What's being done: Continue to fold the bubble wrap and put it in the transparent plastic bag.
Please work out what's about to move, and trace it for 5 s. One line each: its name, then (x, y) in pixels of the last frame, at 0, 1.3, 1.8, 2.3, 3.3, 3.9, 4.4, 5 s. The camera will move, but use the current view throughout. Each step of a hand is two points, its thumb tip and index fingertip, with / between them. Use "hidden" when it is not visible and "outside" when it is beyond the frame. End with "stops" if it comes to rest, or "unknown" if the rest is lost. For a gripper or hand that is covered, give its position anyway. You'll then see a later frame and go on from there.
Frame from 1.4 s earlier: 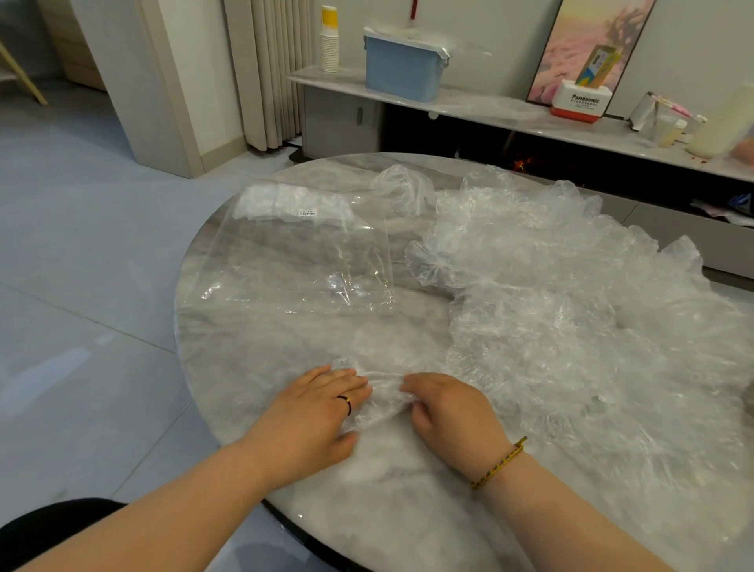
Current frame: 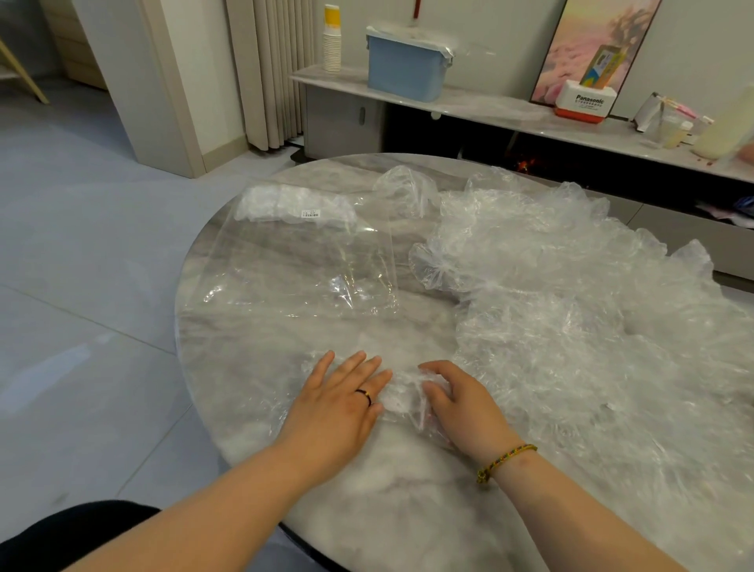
clear crinkled plastic wrap: (375, 397) (378, 391) (369, 418) (362, 392) (395, 415) (376, 372) (382, 389) (361, 392)
left hand: (383, 388)/(376, 402) (411, 417)/(392, 351) (385, 402)/(367, 366) (381, 374)/(362, 378) (372, 409)/(399, 377) (360, 380)/(343, 399) (368, 408)/(379, 368) (365, 419)/(368, 343)
right hand: (421, 376)/(412, 361) (408, 401)/(399, 360) (439, 364)/(417, 340) (429, 361)/(446, 371) (392, 425)/(390, 421) (390, 380)/(395, 371) (392, 389)/(398, 348) (379, 397)/(360, 337)

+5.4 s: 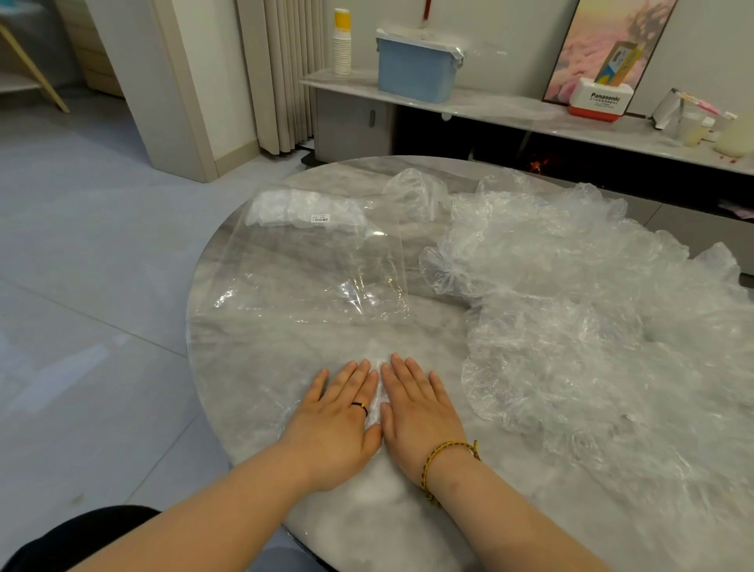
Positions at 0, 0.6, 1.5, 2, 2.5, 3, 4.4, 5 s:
clear crinkled plastic wrap: (375, 395) (379, 420) (351, 346) (369, 330) (420, 330) (408, 311) (340, 296) (368, 277)
transparent plastic bag with label: (310, 257) (310, 257) (310, 257) (310, 257) (305, 259) (301, 258) (329, 285) (326, 309)
left hand: (392, 414)/(380, 353) (372, 399)/(365, 369) (365, 365)/(334, 337) (310, 315)/(302, 300) (312, 327)/(309, 328) (315, 334)/(299, 294) (325, 414)/(310, 296) (274, 274)/(269, 272)
right hand: (394, 408)/(380, 345) (384, 385)/(413, 326) (378, 324)/(371, 320) (382, 325)/(382, 319) (418, 325)/(412, 314) (404, 306)/(397, 291) (355, 295)/(371, 266) (387, 274)/(393, 253)

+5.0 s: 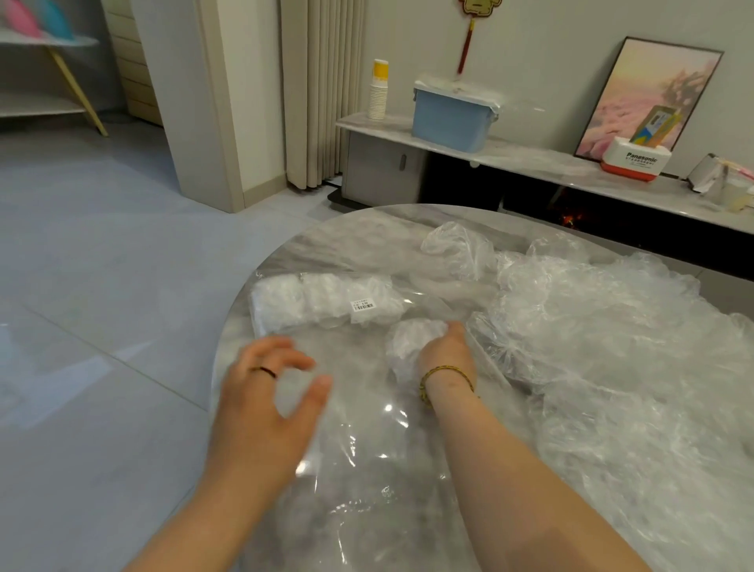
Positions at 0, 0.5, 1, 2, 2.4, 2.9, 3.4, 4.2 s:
clear crinkled plastic wrap: (415, 347) (392, 353) (392, 362) (393, 361) (424, 335) (431, 303) (422, 287) (424, 274)
transparent plastic bag with label: (359, 372) (360, 368) (361, 385) (362, 374) (356, 372) (358, 368) (359, 366) (360, 353)
left hand: (334, 366)/(324, 359) (295, 388)/(253, 347) outside (378, 441)/(374, 411) (376, 453)/(353, 361) (372, 464)/(372, 414) (374, 456)/(372, 409) (363, 421)/(357, 376)
right hand: (438, 347)/(443, 320) (403, 337)/(433, 316) (405, 349)/(432, 322) (386, 378)/(398, 332) (399, 357)/(406, 338) (410, 316)/(423, 304) (399, 297)/(416, 273) (382, 350)/(396, 317)

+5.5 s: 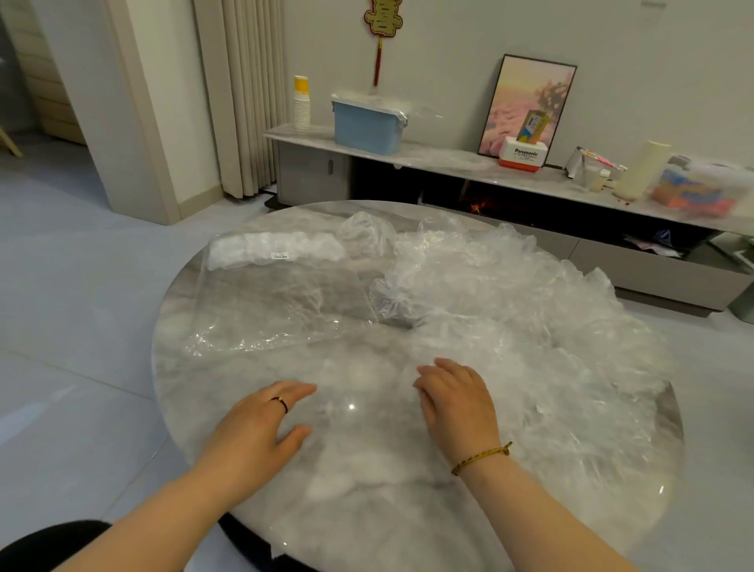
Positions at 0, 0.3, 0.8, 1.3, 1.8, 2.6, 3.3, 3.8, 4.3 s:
clear crinkled plastic wrap: (442, 360) (370, 389) (362, 418) (368, 423) (348, 412) (342, 425) (352, 449) (344, 430) (331, 433)
left hand: (312, 426)/(319, 386) (316, 481)/(355, 401) (322, 407)/(327, 426) (310, 467)/(309, 462) (284, 492)/(287, 470) (329, 370)/(306, 401) (326, 399)/(321, 393) (283, 372)/(287, 367) (271, 474)/(310, 458)
right hand: (416, 395)/(411, 399) (332, 444)/(327, 455) (409, 382)/(452, 355) (548, 356)/(542, 350) (361, 471)/(340, 409) (363, 453)/(366, 449) (386, 387)/(397, 403) (409, 375)/(411, 350) (358, 490)/(344, 446)

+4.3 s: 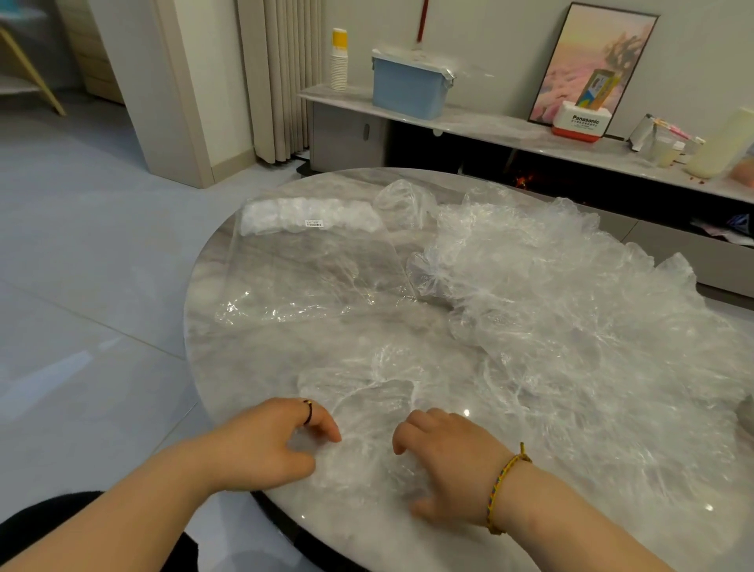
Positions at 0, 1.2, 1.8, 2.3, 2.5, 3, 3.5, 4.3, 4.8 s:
clear crinkled plastic wrap: (368, 419) (381, 405) (378, 395) (377, 391) (372, 397) (363, 397) (366, 402) (373, 414) (370, 408)
left hand: (305, 461)/(345, 445) (386, 424)/(370, 401) (388, 425)/(361, 433) (340, 433)/(373, 357) (330, 452)/(342, 438) (313, 447)/(341, 444) (311, 390)/(326, 391) (390, 400)/(380, 353) (379, 408)/(384, 354)
right hand: (395, 482)/(379, 432) (430, 398)/(428, 390) (412, 422)/(391, 432) (409, 396)/(411, 342) (396, 384)/(402, 362) (383, 438)/(367, 400) (416, 395)/(402, 403) (412, 387)/(426, 388) (396, 392)/(396, 431)

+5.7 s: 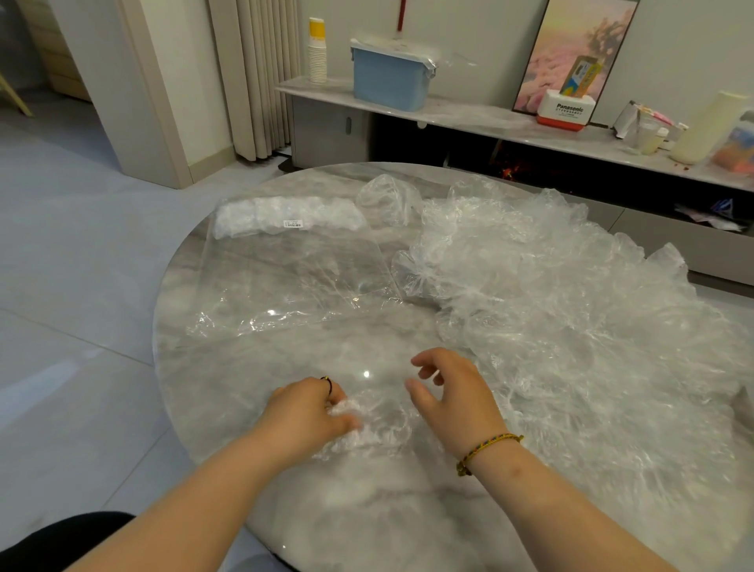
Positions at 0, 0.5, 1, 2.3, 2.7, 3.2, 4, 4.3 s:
clear crinkled plastic wrap: (368, 425) (397, 370) (384, 444) (370, 406) (364, 408) (367, 411) (363, 386) (389, 401)
left hand: (362, 407)/(348, 404) (374, 382)/(379, 384) (357, 400)/(382, 359) (351, 422)/(366, 383) (351, 409)/(343, 427) (352, 403)/(360, 374) (353, 394)/(345, 341) (344, 378)/(334, 338)
right hand: (406, 367)/(406, 350) (373, 388)/(391, 413) (379, 407)/(371, 401) (385, 407)/(399, 338) (374, 413)/(365, 413) (375, 390)/(388, 358) (361, 385)/(364, 372) (393, 376)/(410, 391)

